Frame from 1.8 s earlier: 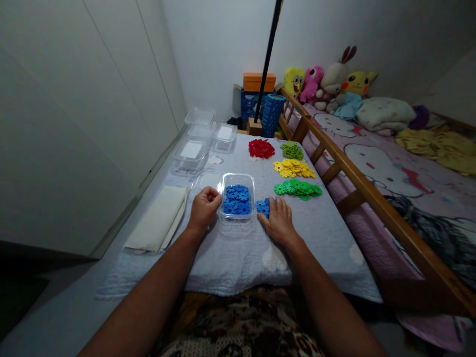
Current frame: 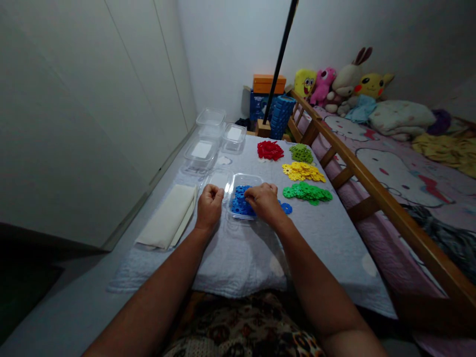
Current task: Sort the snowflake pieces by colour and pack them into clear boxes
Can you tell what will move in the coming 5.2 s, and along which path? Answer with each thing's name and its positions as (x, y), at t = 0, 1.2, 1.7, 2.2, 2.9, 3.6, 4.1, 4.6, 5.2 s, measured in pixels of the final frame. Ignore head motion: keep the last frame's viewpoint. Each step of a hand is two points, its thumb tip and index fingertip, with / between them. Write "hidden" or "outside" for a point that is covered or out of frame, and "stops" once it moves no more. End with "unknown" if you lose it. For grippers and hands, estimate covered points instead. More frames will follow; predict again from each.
blue snowflake piece: hidden (275, 204) (268, 193) (253, 203) hidden hidden hidden hidden hidden
blue snowflake piece: (286, 208) (286, 208) (286, 208) (286, 208) (286, 208) (286, 208) (286, 210) (281, 191) (250, 204)
left hand: (222, 190)/(219, 196) (218, 191)/(218, 196) (221, 208)/(217, 216) (219, 211)/(220, 211) (221, 209)/(222, 209) (224, 205)/(224, 203) (228, 194)/(224, 190) (235, 193)/(231, 187) (235, 197)/(231, 188)
right hand: (247, 198)/(243, 199) (276, 203)/(276, 201) (273, 191)/(274, 193) (257, 200)/(255, 200) (292, 200)/(290, 203) (290, 209)/(288, 208) (288, 209)/(288, 207) (284, 192)/(287, 190) (253, 203)/(249, 202)

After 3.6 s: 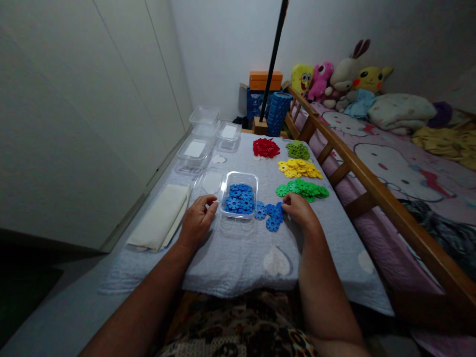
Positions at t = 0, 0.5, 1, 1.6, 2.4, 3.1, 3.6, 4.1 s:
blue snowflake piece: (281, 207) (281, 207) (274, 188) (242, 203) hidden hidden hidden hidden
blue snowflake piece: (270, 209) (270, 209) (270, 209) (269, 208) (268, 206) (268, 205) (263, 190) (249, 197)
left hand: (216, 204)/(217, 201) (220, 193)/(217, 188) (227, 191)/(225, 185) (227, 196)/(224, 186) stops
right hand: (285, 206)/(284, 205) (283, 207)/(283, 205) (278, 189)/(281, 188) (247, 201)/(242, 201) (262, 208)/(262, 201) (265, 206)/(264, 204) (268, 189)/(270, 192) (252, 194)/(250, 195)

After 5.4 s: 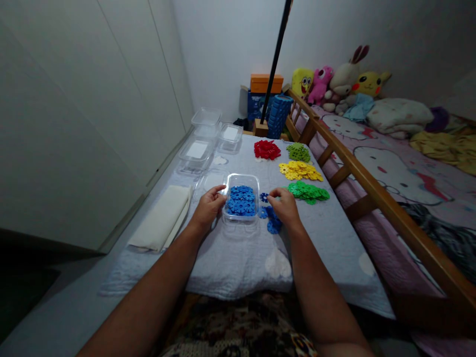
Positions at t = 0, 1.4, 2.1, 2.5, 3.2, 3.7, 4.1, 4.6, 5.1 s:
blue snowflake piece: (263, 213) (263, 213) (263, 205) (265, 190) (249, 198) hidden hidden hidden hidden
right hand: (269, 197)/(269, 198) (265, 209)/(263, 204) (267, 204)/(266, 203) (270, 192)/(272, 194) (254, 199)/(250, 197) (270, 195)/(267, 194) (271, 209)/(270, 206) (267, 207)/(268, 202) (270, 228)/(269, 204)

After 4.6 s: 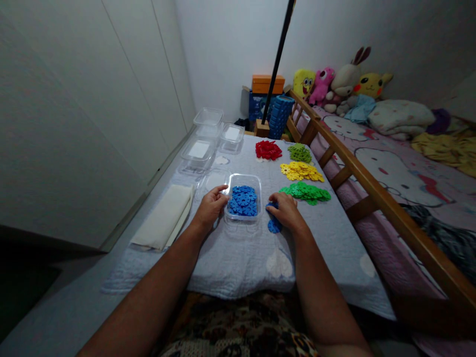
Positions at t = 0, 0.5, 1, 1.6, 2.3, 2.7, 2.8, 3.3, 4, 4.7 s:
blue snowflake piece: hidden hidden (276, 206) (273, 206) (260, 192) (243, 194) (242, 195) hidden hidden hidden
blue snowflake piece: hidden hidden (270, 204) (267, 204) (267, 204) (267, 204) (267, 204) (267, 204) (268, 204) (262, 192)
right hand: (269, 207)/(269, 202) (271, 229)/(271, 204) (271, 212)/(274, 197) (275, 210)/(277, 208) (265, 193)/(268, 195) (246, 192)/(245, 190) (246, 192)/(244, 191) (272, 191)/(270, 190) (269, 206)/(268, 203) (268, 191)/(269, 193)

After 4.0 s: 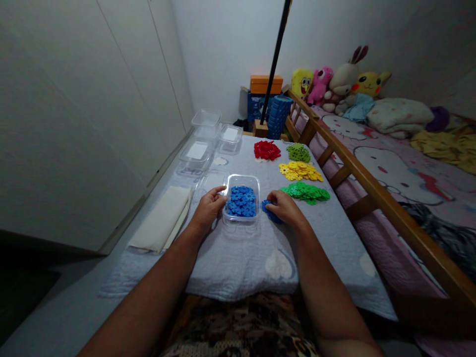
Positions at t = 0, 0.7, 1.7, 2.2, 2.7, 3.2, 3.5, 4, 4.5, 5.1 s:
blue snowflake piece: (266, 204) (260, 192) hidden hidden hidden hidden hidden hidden hidden hidden
blue snowflake piece: hidden (270, 208) (270, 208) (270, 206) (272, 203) (274, 202) (271, 195) (252, 189) (249, 198) hidden
right hand: (268, 206)/(267, 203) (266, 192)/(267, 193) unknown

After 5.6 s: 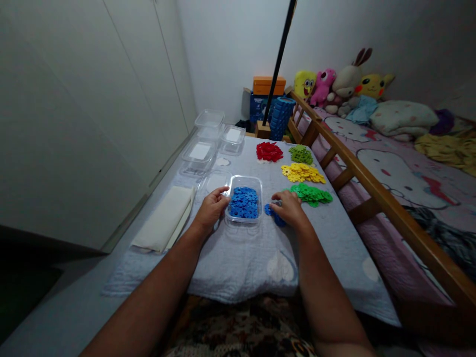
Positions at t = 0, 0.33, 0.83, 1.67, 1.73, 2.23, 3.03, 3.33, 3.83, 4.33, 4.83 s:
blue snowflake piece: (269, 209) (268, 208) (268, 190) (252, 199) (252, 199) hidden hidden hidden hidden hidden hidden
blue snowflake piece: (279, 217) (279, 217) (279, 217) (278, 215) (278, 214) (278, 213) (272, 204) (272, 203) (259, 195) (251, 197) hidden
blue snowflake piece: (280, 221) (280, 221) (280, 221) (280, 221) (280, 221) (280, 221) (269, 208) stops
right hand: (271, 204)/(271, 201) (269, 209)/(271, 207) (271, 191)/(274, 194) (257, 195)/(253, 195) (258, 194)/(255, 194) (276, 207)/(278, 206) (271, 202)/(271, 198) (272, 202)/(271, 199) (264, 194)/(263, 194) (254, 194)/(251, 192) (269, 191)/(264, 190)

